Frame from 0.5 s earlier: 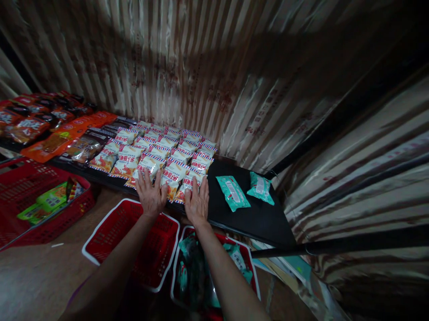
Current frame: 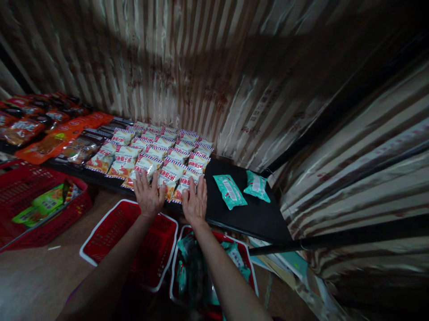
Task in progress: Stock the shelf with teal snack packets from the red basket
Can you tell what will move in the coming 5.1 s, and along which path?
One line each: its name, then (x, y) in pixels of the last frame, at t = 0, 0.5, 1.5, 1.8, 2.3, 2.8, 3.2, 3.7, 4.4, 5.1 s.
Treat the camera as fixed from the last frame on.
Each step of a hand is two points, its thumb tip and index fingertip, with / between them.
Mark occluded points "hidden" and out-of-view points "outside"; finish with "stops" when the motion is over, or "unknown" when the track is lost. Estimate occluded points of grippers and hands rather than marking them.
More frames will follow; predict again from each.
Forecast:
left hand: (163, 185)/(156, 171) (159, 184)/(152, 171) (156, 181)/(151, 168) (156, 183)/(146, 170) (156, 183)/(147, 171) (152, 185)/(143, 173) (153, 184)/(145, 173) (154, 185)/(146, 173) (160, 188)/(154, 175) (170, 190)/(165, 176)
right hand: (187, 191)/(192, 178) (185, 192)/(190, 179) (184, 192)/(189, 180) (186, 193)/(189, 180) (185, 193)/(189, 180) (184, 194)/(187, 181) (183, 193)/(187, 181) (183, 195)/(185, 181) (183, 196)/(185, 184) (192, 202)/(192, 187)

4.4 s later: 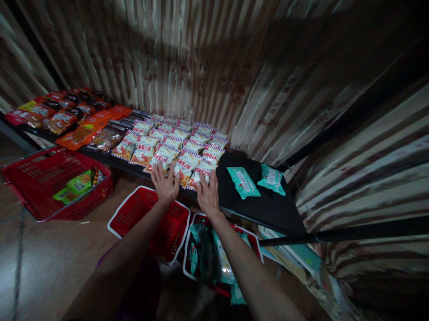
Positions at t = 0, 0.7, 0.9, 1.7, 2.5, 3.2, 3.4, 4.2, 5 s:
teal snack packet: (243, 182) (243, 182) (243, 182) (243, 181) (256, 206) (259, 208) (257, 208) (250, 212) (257, 213)
left hand: (178, 176)/(173, 164) (188, 178)/(184, 164) (207, 190)/(213, 179) (239, 203)/(243, 195) (249, 218)/(253, 213) (255, 219)/(257, 216) (248, 214)/(252, 211) (248, 206)/(240, 205) (255, 207)/(245, 207)
right hand: (199, 185)/(200, 173) (208, 190)/(208, 176) (219, 195)/(220, 181) (247, 193)/(243, 184) (247, 228)/(252, 212) (263, 226)/(255, 210) (260, 227)/(253, 211) (251, 230)/(261, 210) (269, 216)/(263, 210)

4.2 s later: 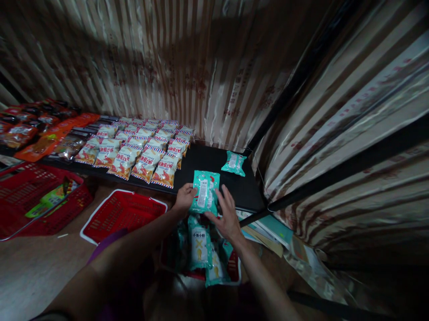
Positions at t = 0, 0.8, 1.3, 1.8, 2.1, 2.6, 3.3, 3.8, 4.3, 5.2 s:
teal snack packet: (204, 193) (211, 193) (207, 193) (210, 188) (209, 187) (214, 184) (217, 180) (211, 180) (215, 187) (201, 184)
left hand: (201, 187)/(198, 189) (206, 187)/(202, 189) (202, 182)/(197, 189) (209, 191)/(206, 187) (209, 190)/(206, 185) (209, 188)/(210, 180) (207, 182)/(204, 174) (206, 180)/(205, 175) (209, 187)/(207, 182) (192, 172)/(190, 176)
right hand: (207, 210)/(215, 189) (222, 194)/(221, 191) (218, 194)/(217, 191) (219, 194)/(220, 191) (220, 194)/(226, 186) (215, 194)/(219, 182) (225, 186)/(221, 180) (220, 188)/(218, 183) (225, 185)/(224, 183) unknown

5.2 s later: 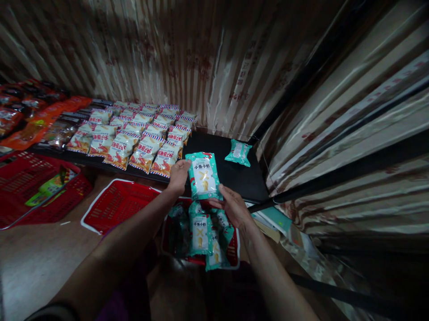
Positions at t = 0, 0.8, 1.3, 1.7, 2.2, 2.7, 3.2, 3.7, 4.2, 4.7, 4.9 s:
teal snack packet: (204, 176) (209, 178) (206, 187) (225, 189) (224, 188) (212, 166) (211, 140) (206, 133) stops
left hand: (195, 162)/(192, 167) (197, 162)/(194, 167) (202, 167)/(198, 171) (216, 186)/(213, 187) (214, 192)/(211, 193) (207, 170)/(204, 169) (199, 150)/(199, 141) (200, 144)/(201, 138) stops

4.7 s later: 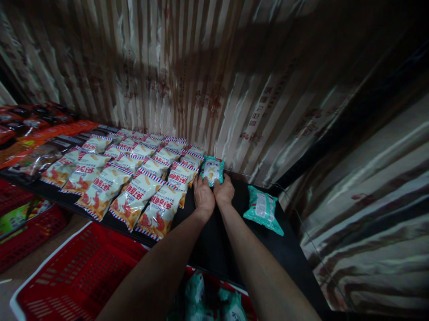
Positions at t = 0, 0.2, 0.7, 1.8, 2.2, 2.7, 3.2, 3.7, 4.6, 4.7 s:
teal snack packet: (263, 210) (263, 210) (266, 210) (251, 292) (240, 295) (248, 301) (233, 299) outside (225, 278) (223, 283)
left hand: (207, 184)/(205, 177) (208, 184)/(207, 177) (210, 193)/(214, 184) (234, 263)/(231, 255) (242, 278)/(233, 257) (248, 270)/(238, 265) (233, 254)/(222, 256) (244, 271)/(234, 273) (212, 229)/(204, 233) (211, 228)/(203, 232)
right hand: (218, 181)/(224, 174) (217, 182)/(223, 175) (239, 202)/(251, 191) (290, 314)/(263, 282) (276, 274)/(261, 259) (270, 273)/(267, 261) (264, 282)/(258, 265) (274, 279)/(265, 266) outside/(241, 303) outside/(236, 306)

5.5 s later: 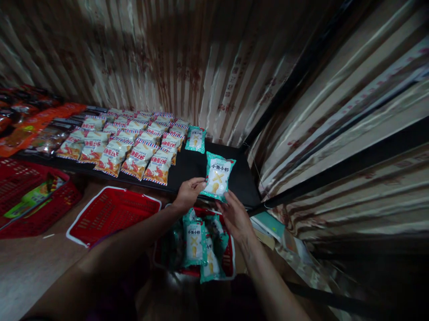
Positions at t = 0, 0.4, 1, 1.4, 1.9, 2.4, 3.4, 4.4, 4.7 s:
teal snack packet: (218, 177) (229, 195) (229, 195) (231, 194) (229, 187) (226, 187) (215, 184) (218, 205) (213, 206)
left hand: (209, 185)/(207, 182) (216, 200)/(216, 196) (214, 199)/(215, 197) (216, 204)/(215, 198) (212, 199)/(211, 191) (210, 197)/(218, 188) (218, 198)/(214, 186) (217, 191)/(217, 190) (209, 183)/(206, 195)
right hand: (226, 192)/(224, 189) (243, 184)/(237, 184) (246, 185)/(244, 185) (247, 184)/(244, 183) (245, 180)/(234, 179) (236, 182)/(229, 179) (237, 187)/(236, 178) (233, 185)/(233, 189) (226, 185)/(226, 191)

